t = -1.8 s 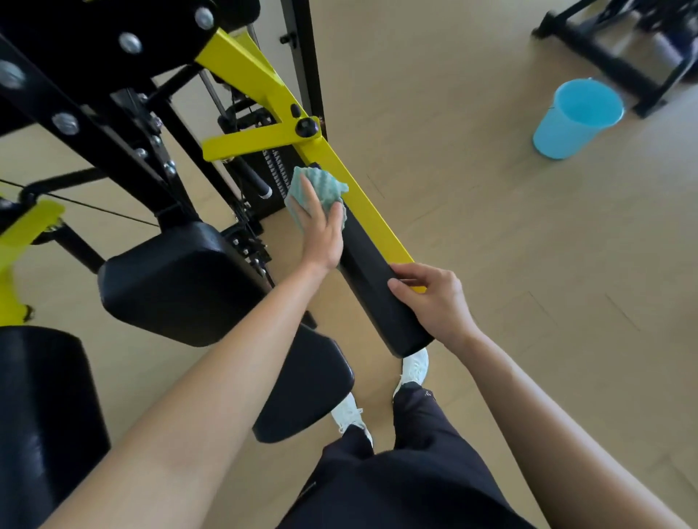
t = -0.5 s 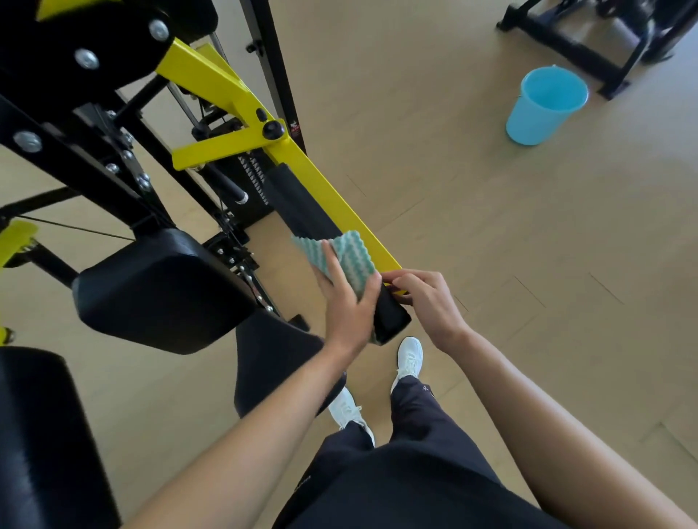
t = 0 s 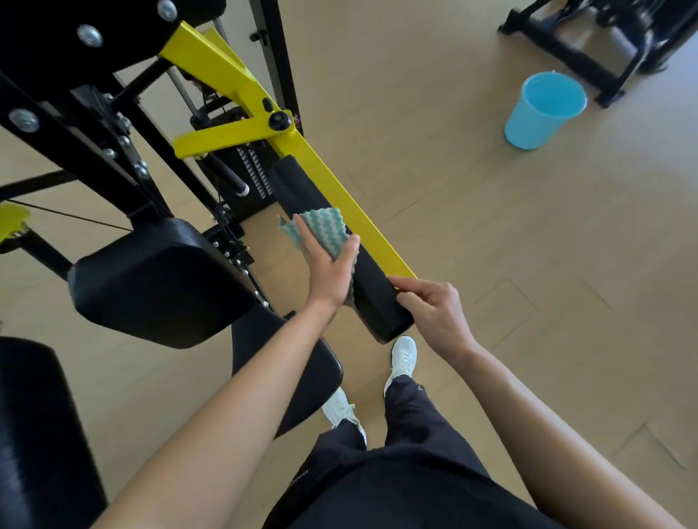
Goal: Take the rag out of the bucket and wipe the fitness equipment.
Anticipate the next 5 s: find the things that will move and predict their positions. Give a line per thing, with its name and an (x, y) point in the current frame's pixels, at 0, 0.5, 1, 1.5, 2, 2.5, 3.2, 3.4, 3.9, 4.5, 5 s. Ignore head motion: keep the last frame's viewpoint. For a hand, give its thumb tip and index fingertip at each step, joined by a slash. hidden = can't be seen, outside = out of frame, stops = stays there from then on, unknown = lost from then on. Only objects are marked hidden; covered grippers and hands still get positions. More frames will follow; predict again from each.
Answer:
green and white striped rag: (322, 231) (360, 302) (373, 314) (384, 332) (355, 274) (324, 253) (282, 190) (284, 195) (302, 219) (309, 224) (344, 276)
left hand: (361, 237)/(299, 220) (378, 282)/(345, 280) (394, 302)/(386, 304) (367, 310)/(391, 299) (349, 279)/(321, 253) (332, 276)/(314, 246) (278, 190)/(269, 175) (276, 194)/(269, 183) (320, 259)/(305, 242) (314, 239)/(298, 224) (362, 302)/(338, 276)
right hand: (402, 294)/(380, 281) (404, 292)/(387, 279) (406, 298)/(388, 280) (394, 353)/(380, 317) (366, 283)/(360, 245) (344, 282)/(328, 253) (283, 205)/(262, 172) (280, 208)/(261, 179) (321, 274)/(303, 238) (322, 280)/(303, 231) (366, 330)/(350, 282)

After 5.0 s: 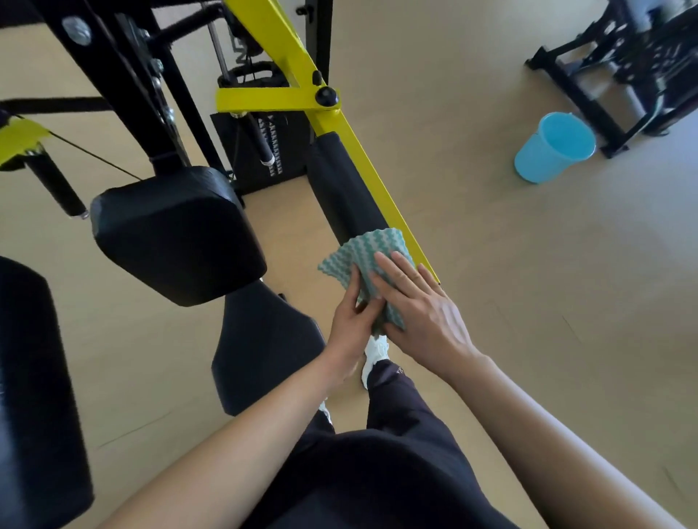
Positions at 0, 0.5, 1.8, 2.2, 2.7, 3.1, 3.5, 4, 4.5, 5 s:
green and white striped rag: (368, 262) (367, 256) (398, 306) (398, 323) (404, 320) (393, 340) (404, 328) (375, 358) (223, 417) outside
left hand: (381, 291)/(359, 261) (381, 279)/(357, 250) (404, 328)/(378, 304) (398, 343)/(383, 332) (388, 327)/(388, 318) (381, 340)/(381, 327) (384, 317)/(387, 316) (361, 347)/(356, 340) (201, 449)/(191, 468) outside
right hand: (380, 318)/(376, 268) (383, 301)/(385, 258) (429, 327)/(432, 321) (411, 343)/(416, 334) (420, 329)/(431, 322) (409, 338)/(412, 331) (425, 331)/(428, 326) (389, 355)/(390, 356) (255, 380)/(247, 383) (1, 496)/outside

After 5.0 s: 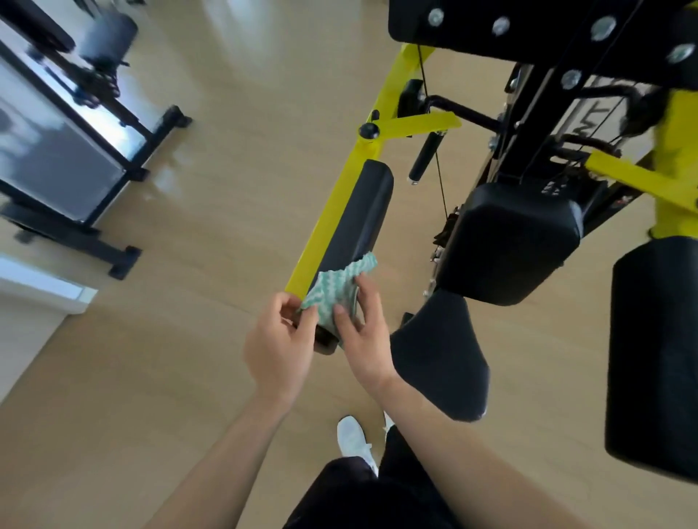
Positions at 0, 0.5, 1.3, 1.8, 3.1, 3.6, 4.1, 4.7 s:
green and white striped rag: (336, 289) (358, 226) (356, 233) (351, 248) (380, 193) (371, 225) (357, 286) (326, 292)
left hand: (310, 305)/(301, 309) (334, 230)/(324, 235) (341, 226)/(325, 235) (348, 267)/(349, 244) (379, 206)/(378, 174) (370, 249)/(376, 249) (343, 278)/(331, 233) (322, 325)/(307, 330)
right hand: (335, 309)/(352, 278) (356, 223)/(383, 211) (351, 224)/(380, 218) (345, 243)/(364, 233) (389, 190)/(383, 187) (371, 242)/(363, 238) (378, 292)/(377, 286) (330, 309)/(333, 267)

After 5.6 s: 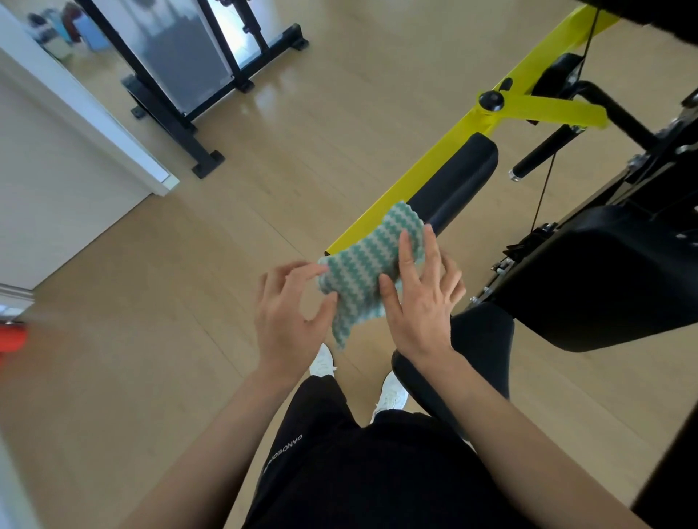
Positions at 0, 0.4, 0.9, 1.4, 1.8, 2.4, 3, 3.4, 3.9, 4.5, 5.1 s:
green and white striped rag: (366, 269) (397, 242) (473, 171) (448, 200) (415, 237) (398, 262) (383, 271) (374, 289) (359, 306) (361, 302) (359, 311)
left hand: (331, 292)/(320, 268) (368, 285)/(377, 258) (450, 203)/(471, 173) (426, 247)/(455, 213) (394, 276)/(408, 232) (371, 295)/(386, 256) (344, 298)/(361, 267) (351, 300)/(351, 277) (337, 309)/(337, 307) (345, 323)/(339, 300) (345, 322)/(348, 306)
right hand: (385, 272)/(407, 233) (380, 273)/(412, 239) (469, 182)/(491, 170) (450, 214)/(455, 202) (416, 250)/(433, 235) (386, 283)/(412, 262) (375, 280)/(407, 264) (368, 301)/(373, 289) (370, 307)/(369, 291) (368, 309)/(382, 287) (373, 313)/(360, 300)

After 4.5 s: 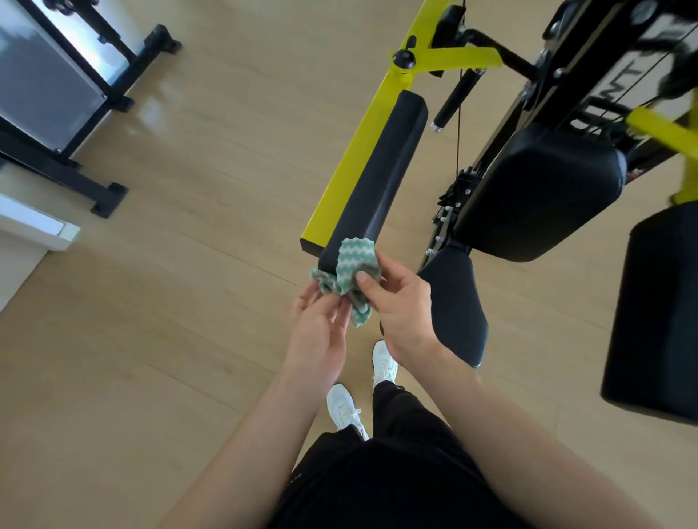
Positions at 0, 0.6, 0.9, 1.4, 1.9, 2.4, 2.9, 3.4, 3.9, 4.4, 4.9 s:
green and white striped rag: (351, 275) (347, 287) (354, 272) (457, 268) (592, 159) (570, 160) (610, 175) (535, 153) (575, 159) (562, 192) (553, 194)
left hand: (343, 299)/(328, 282) (339, 301)/(334, 287) (342, 287)/(333, 278) (435, 269)/(431, 263) (556, 135)/(574, 111) (571, 161)/(576, 132) (615, 173)/(628, 145) (510, 175)/(505, 144) (558, 168)/(561, 134) (536, 220)/(542, 188) (536, 201)/(528, 189)
right hand: (362, 278)/(366, 254) (363, 283)/(346, 276) (356, 275)/(355, 249) (480, 271)/(482, 252) (628, 165)/(683, 126) (574, 176)/(601, 142) (597, 196)/(633, 167) (523, 184)/(533, 136) (589, 190)/(608, 163) (589, 222)/(609, 204) (560, 213)/(582, 198)

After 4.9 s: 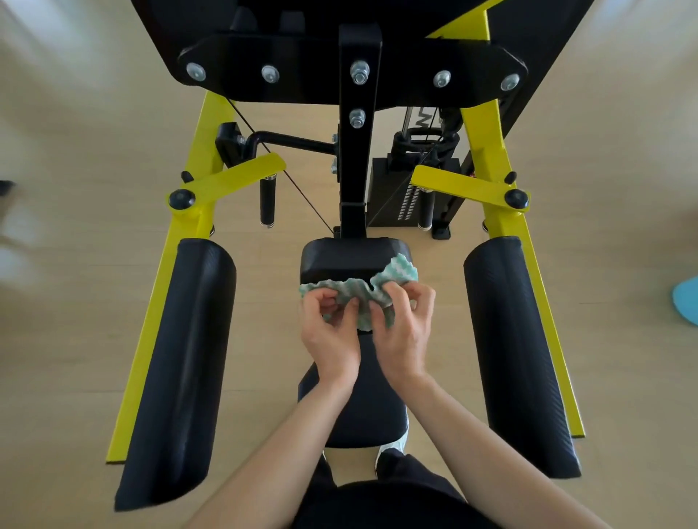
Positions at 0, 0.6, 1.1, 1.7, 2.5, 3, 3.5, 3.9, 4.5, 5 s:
green and white striped rag: (363, 291) (359, 297) (359, 319) (357, 317) (352, 284) (336, 273) (339, 256) (328, 312) (317, 304) (316, 296)
left hand: (352, 302)/(337, 297) (343, 293)/(325, 280) (335, 322)/(333, 313) (326, 317)/(322, 315) (309, 279)/(307, 275) (290, 288)/(299, 276) (344, 279)/(326, 242) (310, 302)/(314, 290) (327, 306)/(320, 302) (319, 311)/(305, 281)
right hand: (379, 303)/(387, 288) (376, 308)/(387, 280) (387, 324)/(386, 313) (389, 318)/(394, 312) (387, 277)/(397, 258) (326, 291)/(316, 256) (368, 286)/(371, 247) (362, 285)/(389, 243) (397, 295)/(415, 264) (397, 295)/(415, 265)

